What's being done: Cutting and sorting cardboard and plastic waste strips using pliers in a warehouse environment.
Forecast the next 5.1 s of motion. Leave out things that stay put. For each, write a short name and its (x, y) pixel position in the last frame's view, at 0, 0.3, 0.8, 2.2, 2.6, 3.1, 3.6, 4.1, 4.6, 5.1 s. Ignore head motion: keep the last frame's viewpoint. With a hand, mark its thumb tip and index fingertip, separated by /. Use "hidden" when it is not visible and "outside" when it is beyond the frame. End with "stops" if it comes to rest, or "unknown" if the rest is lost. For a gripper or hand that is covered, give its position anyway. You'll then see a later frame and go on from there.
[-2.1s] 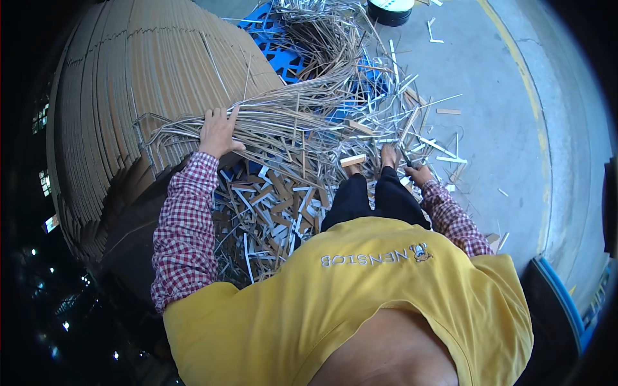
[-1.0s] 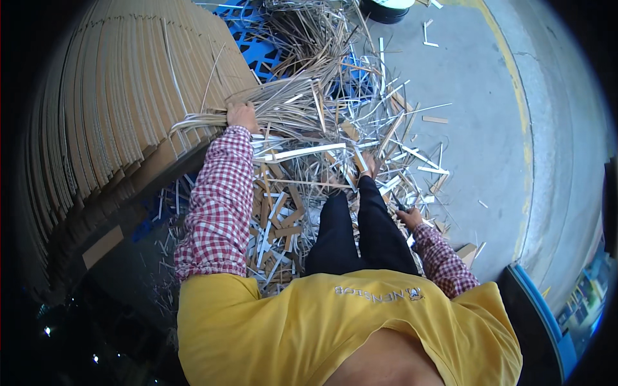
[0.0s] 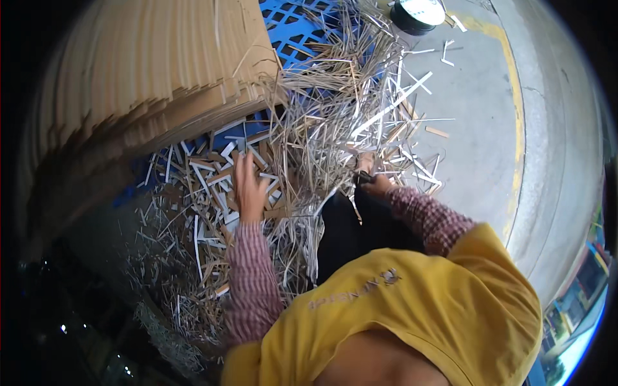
dark long-nose pliers: (361, 178) (353, 203) (352, 197) (331, 130) (265, 100) (268, 108) (349, 145) (363, 149) (352, 196) (359, 198)
bundle of long thin cardboard strips: (309, 135) (323, 110) (320, 125) (237, 202) (230, 275) (215, 276) stops
left hand: (265, 178)/(251, 155) (280, 86)/(290, 70) (299, 168)/(298, 165) (211, 317)/(202, 311) (262, 329)/(250, 331) (209, 198)/(202, 190) (203, 102)/(219, 107) (229, 142)/(221, 141) (239, 98)/(245, 100) (250, 121)/(248, 123)
right hand: (362, 187)/(369, 187) (351, 209)/(356, 209) (349, 202)/(352, 200) (333, 143)/(340, 140) (269, 115)/(277, 116) (275, 121)/(286, 118) (351, 155)/(360, 152) (365, 160)/(371, 162) (354, 207)/(364, 209) (358, 206)/(365, 207)

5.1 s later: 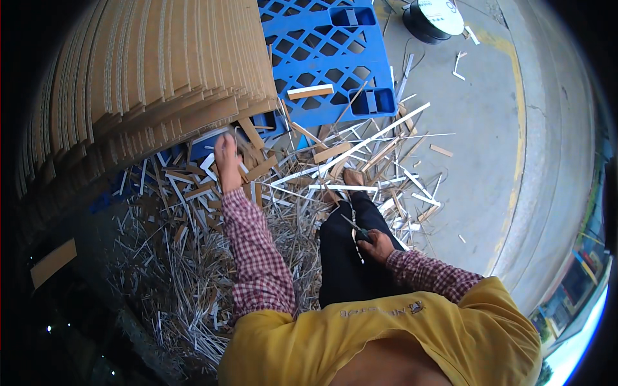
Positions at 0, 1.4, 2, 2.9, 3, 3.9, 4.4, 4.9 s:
dark long-nose pliers: (359, 232) (349, 189) (275, 111) (274, 109) (271, 119) (271, 108) (281, 112) (287, 153)
left hand: (227, 136)/(226, 137) (254, 107)/(256, 109) (312, 178)/(304, 174) (364, 185)/(363, 179) (362, 185)/(361, 180) (365, 183)/(363, 180) (372, 189)/(368, 182) (368, 190)/(364, 184)
right hand: (359, 243)/(365, 241) (348, 201)/(349, 193) (282, 118)/(287, 117) (279, 119)/(282, 119) (275, 126)/(278, 125) (281, 114)/(284, 112) (291, 121)/(293, 120) (294, 153)/(296, 150)

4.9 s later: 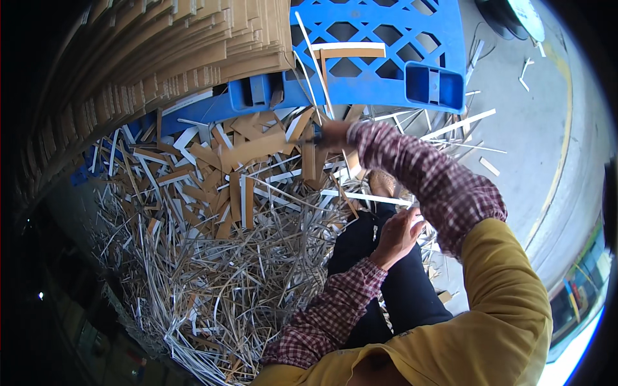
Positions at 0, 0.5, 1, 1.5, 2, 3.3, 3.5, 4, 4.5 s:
dark long-nose pliers: (311, 137) (306, 142) (308, 81) (310, 70) (311, 78) (303, 70) (300, 73) (305, 107) (275, 155)
left hand: (423, 224)/(419, 215) (422, 226)/(418, 221) (429, 231)/(426, 222) (428, 230)/(426, 218) (423, 234)/(422, 227) (425, 234)/(424, 225) (429, 233)/(429, 225) (428, 237)/(430, 227) (428, 243)/(432, 229)
right hand: (322, 139)/(325, 135) (315, 136)/(320, 132) (317, 106)/(322, 103) (320, 82)/(327, 81) (319, 92)/(324, 92) (302, 84)/(316, 84) (300, 83)/(313, 84) (305, 113)/(312, 108) (301, 149)/(299, 136)

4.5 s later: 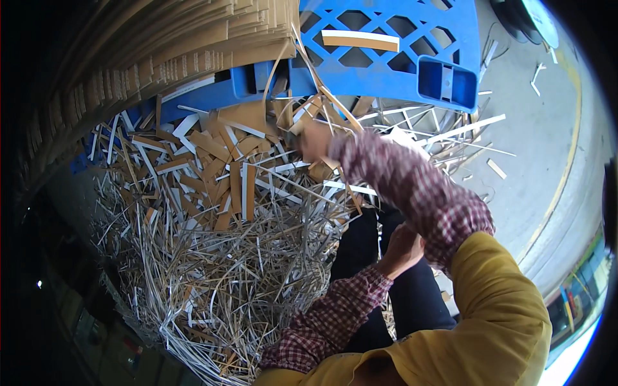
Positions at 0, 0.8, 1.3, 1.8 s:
dark long-nose pliers: (288, 138) (300, 102) (386, 103) (460, 227)
left hand: (442, 246)/(448, 231) (433, 243)/(435, 228) (381, 157)/(377, 154) (343, 112)/(340, 117)
right hand: (316, 134)/(316, 120) (302, 122)/(308, 123) (387, 129)/(396, 133) (435, 229)/(433, 238)

